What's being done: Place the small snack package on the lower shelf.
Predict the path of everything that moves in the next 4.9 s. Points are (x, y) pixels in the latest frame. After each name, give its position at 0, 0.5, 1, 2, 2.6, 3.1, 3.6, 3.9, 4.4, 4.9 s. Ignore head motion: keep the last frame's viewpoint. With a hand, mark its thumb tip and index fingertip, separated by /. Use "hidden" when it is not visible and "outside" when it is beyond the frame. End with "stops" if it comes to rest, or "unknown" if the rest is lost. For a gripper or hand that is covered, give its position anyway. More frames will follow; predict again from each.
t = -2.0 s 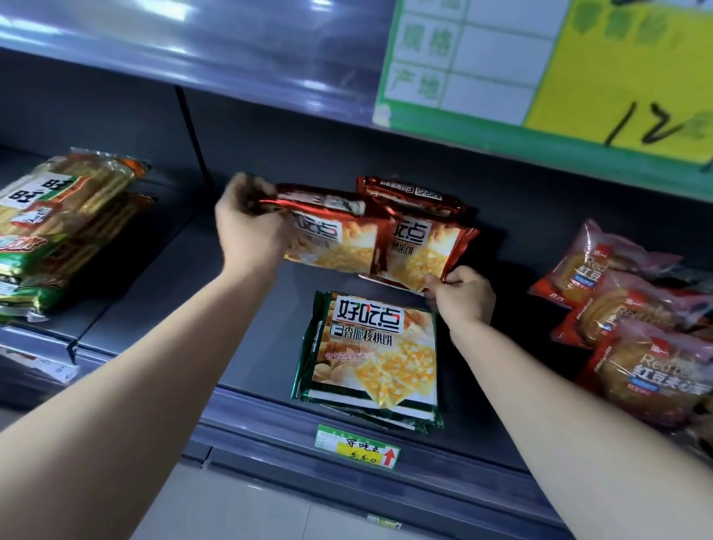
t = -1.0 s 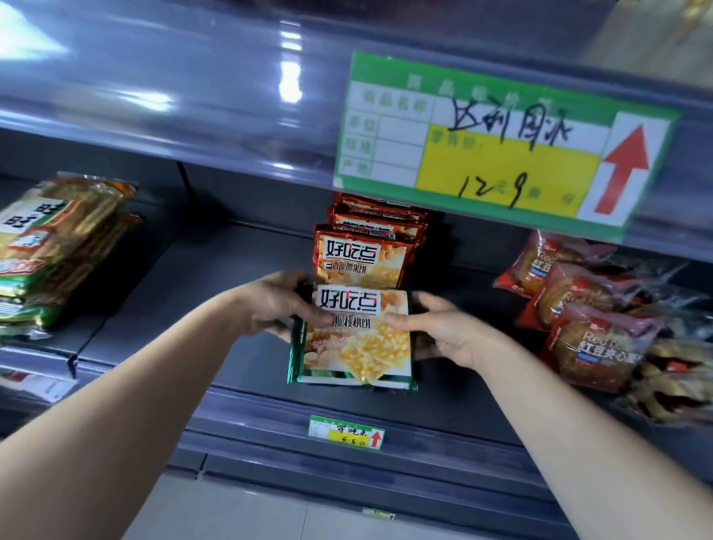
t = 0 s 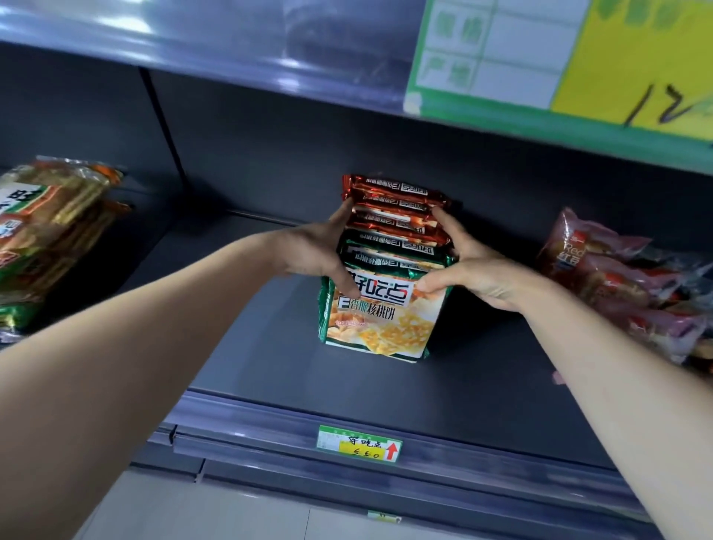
stack of green biscuit packets: (381, 306) (383, 310) (396, 308) stops
stack of yellow rice cracker packs: (42, 234) (42, 234) (42, 234) (42, 234) (27, 232) outside outside outside (29, 170) (30, 161)
left hand: (349, 302)/(356, 202) (369, 284)/(371, 187) (299, 297)/(298, 224) outside outside outside outside outside outside outside
right hand: (414, 297)/(422, 210) (419, 211)/(420, 197) (433, 247)/(439, 238) (74, 295)/(96, 261) (14, 222)/(77, 252) outside outside outside/(0, 213) (24, 221)/(62, 186) (32, 229)/(53, 195)

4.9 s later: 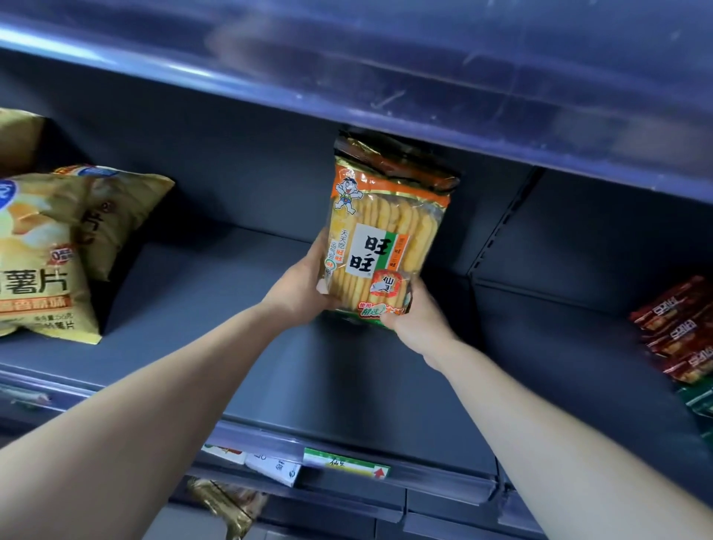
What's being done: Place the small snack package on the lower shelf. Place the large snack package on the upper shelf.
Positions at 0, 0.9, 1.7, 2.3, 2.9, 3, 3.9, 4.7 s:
stack of yellow rice cracker packs: (381, 247) (375, 264) stops
yellow potato chip bag: (39, 258) (39, 258) (39, 258) (11, 252) (45, 240) (75, 231) (92, 204) (92, 204)
yellow potato chip bag: (117, 212) (117, 212) (117, 212) (117, 212) (158, 165) (178, 163) hidden (144, 144)
left hand: (340, 301)/(332, 224) (271, 356)/(277, 328) outside (13, 275)/outside (37, 273)/(10, 221) (63, 268)/(38, 216) (50, 250)/(31, 192) outside
right hand: (381, 316)/(389, 279) (386, 367)/(393, 343) (118, 309)/(148, 287) (120, 240)/(147, 236) (179, 234)/(188, 233) (201, 237)/(207, 228) (207, 239)/(190, 233) outside

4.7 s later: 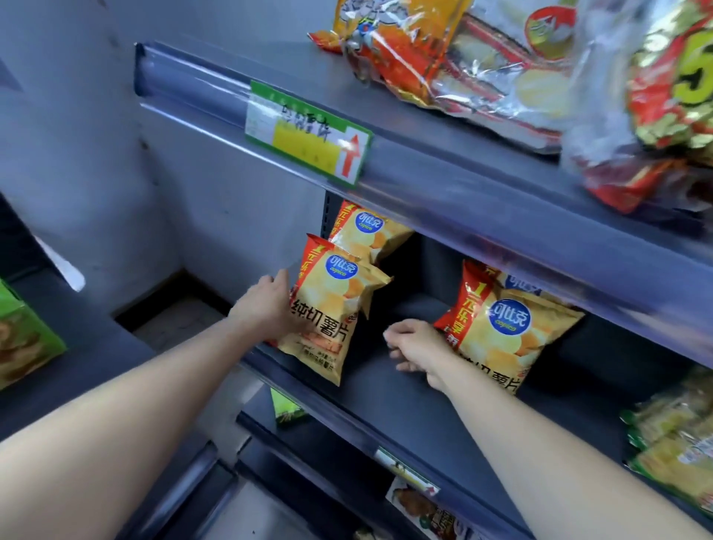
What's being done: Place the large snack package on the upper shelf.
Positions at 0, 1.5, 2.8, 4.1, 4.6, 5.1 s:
yellow potato chip bag: (329, 306) (377, 294) (404, 293) (394, 296) stops
yellow potato chip bag: (368, 234) (421, 247) (426, 239) stops
left hand: (318, 326)/(286, 276) (357, 314)/(340, 298) (397, 329)/(382, 273) (357, 366)/(345, 326) (317, 421)/(328, 360) (428, 355)/(426, 238)
right hand: (386, 333)/(383, 333) (409, 307)/(404, 313) (461, 372)/(512, 364) (477, 426)/(507, 408) (517, 518)/(516, 469) outside

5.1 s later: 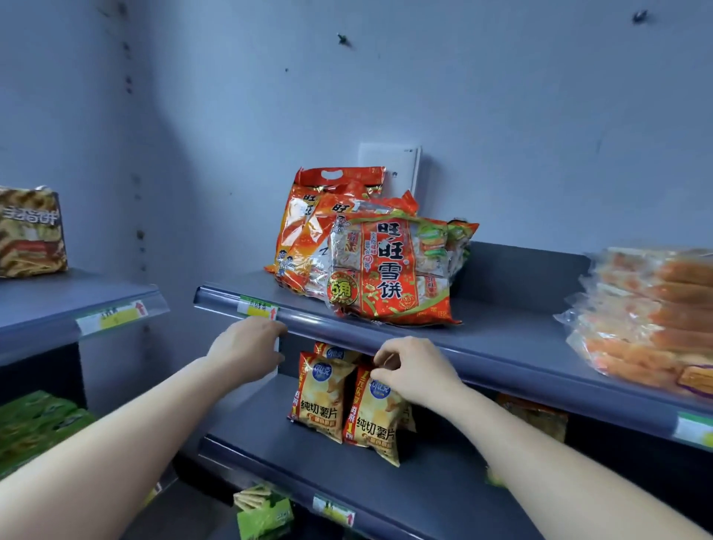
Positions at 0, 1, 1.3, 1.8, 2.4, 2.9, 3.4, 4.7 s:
red snow cracker bag: (392, 269) (390, 273) (390, 273) (427, 269) (451, 267) (444, 272) stops
red snow cracker bag: (459, 243) (459, 243) (462, 240) (464, 204) (473, 216) hidden hidden (430, 211)
large orange snow cracker bag: (314, 247) (314, 247) (314, 247) (314, 247) (314, 247) (314, 247) (337, 275) (348, 246)
large orange snow cracker bag: (332, 187) (332, 187) (332, 187) (332, 187) (332, 187) (332, 187) (333, 186) (384, 163)
left hand: (281, 351)/(284, 329) (360, 272)/(345, 253) (359, 272)/(345, 253) (393, 267)/(367, 230) (420, 266)/(394, 234) (358, 238)/(336, 219) (323, 239)/(299, 233) (326, 224)/(305, 211)
right hand: (371, 368)/(373, 360) (437, 270)/(452, 286) (428, 279)/(432, 291) (502, 245)/(498, 245) (528, 254)/(518, 252) (397, 194)/(399, 189) (363, 195)/(370, 198) (414, 189)/(409, 187)

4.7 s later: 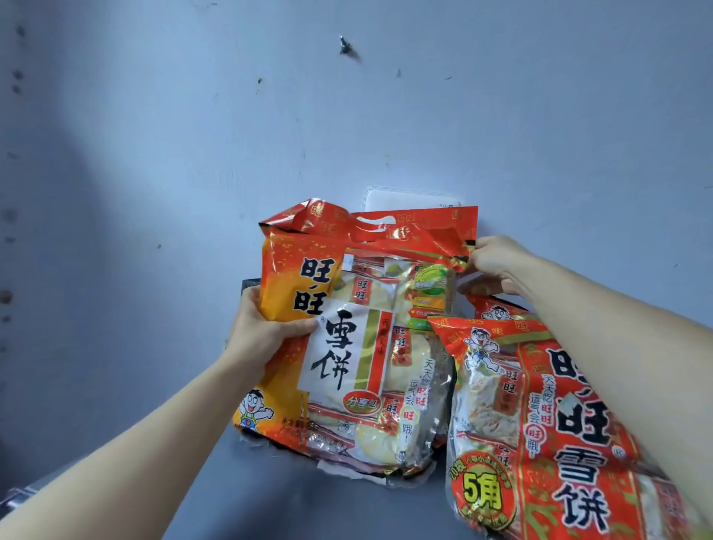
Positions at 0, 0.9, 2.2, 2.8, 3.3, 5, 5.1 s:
red snow cracker bag: (568, 434) (568, 434) (585, 432) (571, 420) stops
large orange snow cracker bag: (345, 345) (355, 346) (371, 347) (371, 347) (371, 347) hidden hidden
left hand: (321, 326)/(281, 296) (325, 323)/(268, 280) (520, 449)/(466, 352) outside outside outside outside
right hand: (467, 269)/(461, 265) (480, 275)/(486, 273) (640, 389)/(646, 313) outside outside outside outside

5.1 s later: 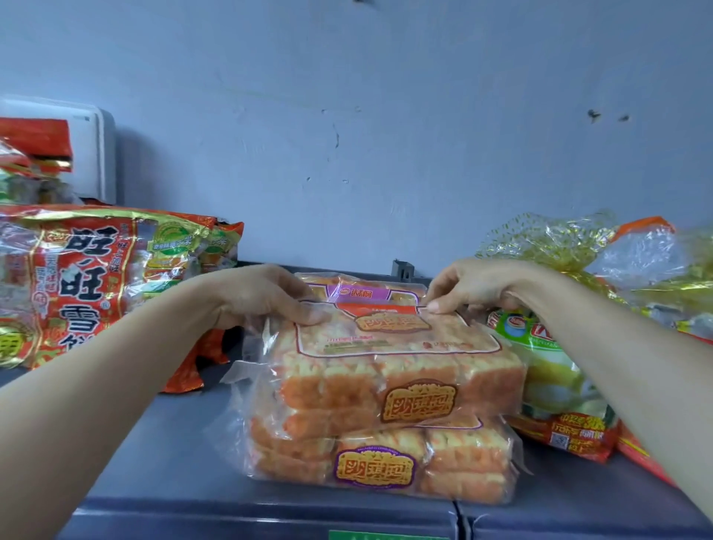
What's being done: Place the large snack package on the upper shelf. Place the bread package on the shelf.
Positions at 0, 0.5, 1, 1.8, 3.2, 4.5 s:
clear sachima pastry pack, orange label: (392, 367) (364, 326) (364, 334) (365, 292) stops
clear sachima pastry pack, purple label: (377, 454) (377, 454) (377, 454) (367, 373) (390, 369) (435, 370)
green pie snack bag: (554, 381) (554, 381) (554, 381) (554, 381) (554, 381) (623, 383)
pink pie snack bag: (677, 340) (677, 340) (677, 340) (677, 340) (677, 340) outside
left hand: (320, 320)/(315, 316) (307, 295)/(318, 278) (342, 307)/(314, 298) (309, 319)/(302, 312) (332, 368)/(345, 338) (622, 357)/(545, 276)
right hand: (430, 313)/(429, 314) (417, 289)/(423, 289) (399, 324)/(416, 315) (429, 332)/(436, 328) (432, 391)/(419, 297) outside

